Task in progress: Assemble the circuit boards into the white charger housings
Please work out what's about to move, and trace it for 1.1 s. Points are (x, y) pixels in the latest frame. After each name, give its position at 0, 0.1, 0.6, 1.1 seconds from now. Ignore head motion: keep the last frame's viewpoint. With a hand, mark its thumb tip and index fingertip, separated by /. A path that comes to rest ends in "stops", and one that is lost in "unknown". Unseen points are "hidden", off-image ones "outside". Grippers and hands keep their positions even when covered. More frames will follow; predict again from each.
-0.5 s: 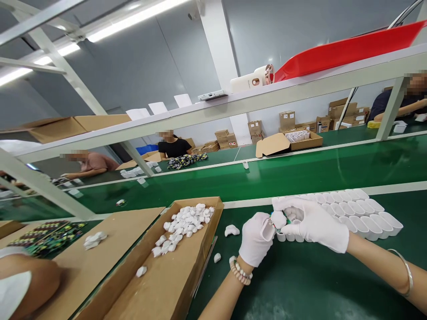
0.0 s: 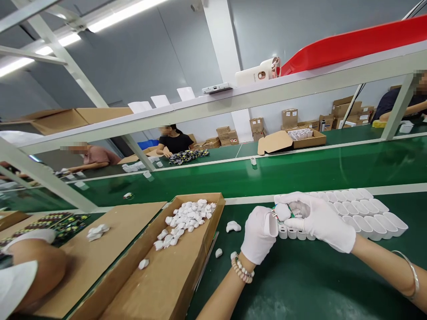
green circuit board with white pad: (282, 212) (282, 213) (274, 225) (273, 227)
right hand: (284, 223)/(279, 205) (283, 225)/(278, 206) (282, 232)/(273, 223) (283, 235)/(283, 245)

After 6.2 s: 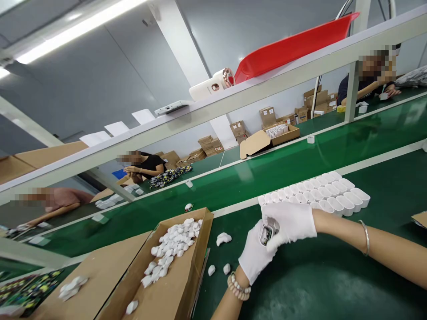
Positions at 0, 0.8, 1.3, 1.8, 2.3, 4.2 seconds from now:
white charger housing: (267, 235) (268, 218) (312, 182) (359, 145) stops
left hand: (278, 236)/(272, 230) (262, 220)/(257, 206) (261, 224)/(260, 211) (262, 219)/(265, 228) (273, 227)/(269, 239) unknown

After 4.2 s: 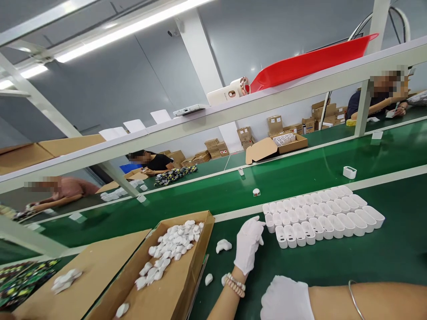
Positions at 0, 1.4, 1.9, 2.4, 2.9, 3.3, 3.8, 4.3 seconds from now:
white charger housing: hidden (253, 229) (254, 230) (254, 233) (255, 235) (256, 237) (258, 234) (259, 234)

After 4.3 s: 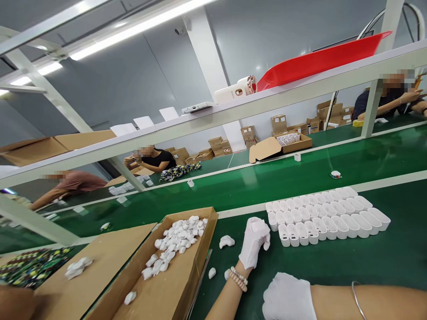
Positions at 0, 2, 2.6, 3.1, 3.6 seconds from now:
right hand: (281, 315)/(283, 317) (279, 316)/(283, 318) (277, 317)/(281, 319) (277, 316)/(282, 317) outside/(281, 319)

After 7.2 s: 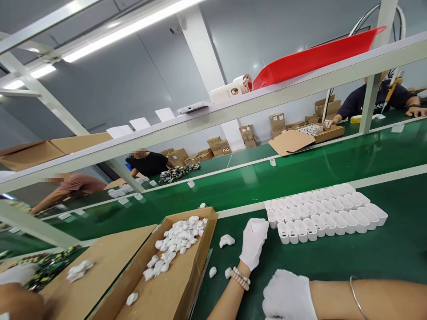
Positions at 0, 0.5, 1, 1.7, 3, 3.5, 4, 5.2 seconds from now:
white charger housing: (262, 228) (262, 229) (262, 229) (262, 230) (255, 226) (256, 231) (264, 221) (261, 239)
green circuit board with white pad: (202, 205) (202, 205) (202, 205) (202, 205) (233, 195) (263, 224) hidden (261, 236)
right hand: outside/(281, 316) outside/(281, 316) outside/(280, 316) outside/(282, 316) (235, 192)/(236, 188) (278, 230)/(262, 217) unknown

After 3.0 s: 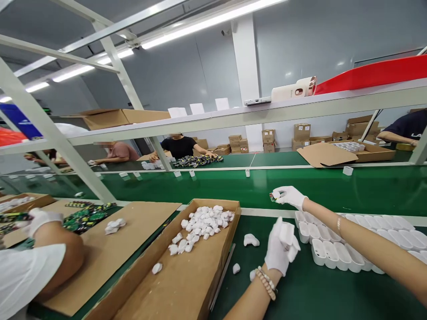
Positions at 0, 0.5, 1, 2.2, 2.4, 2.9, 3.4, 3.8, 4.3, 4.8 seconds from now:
white charger housing: (287, 234) (294, 240) (304, 232) (296, 250) (295, 249) (297, 253) (298, 255) (301, 257) (316, 274) (318, 275)
green circuit board with white pad: (274, 196) (326, 236) hidden (324, 250) (322, 253) (321, 254) (319, 255) (322, 258) (340, 279) (339, 279)
left hand: (284, 227)/(292, 231) (287, 220)/(292, 245) (311, 237)/(301, 228) (300, 244)/(299, 245) (301, 241)/(298, 245) (307, 247)/(297, 246) (304, 246)/(300, 245) (308, 251)/(307, 252) (332, 290)/(341, 276) (338, 294)/(335, 274)
right hand: (272, 193)/(271, 189) (326, 248)/(306, 227) unknown

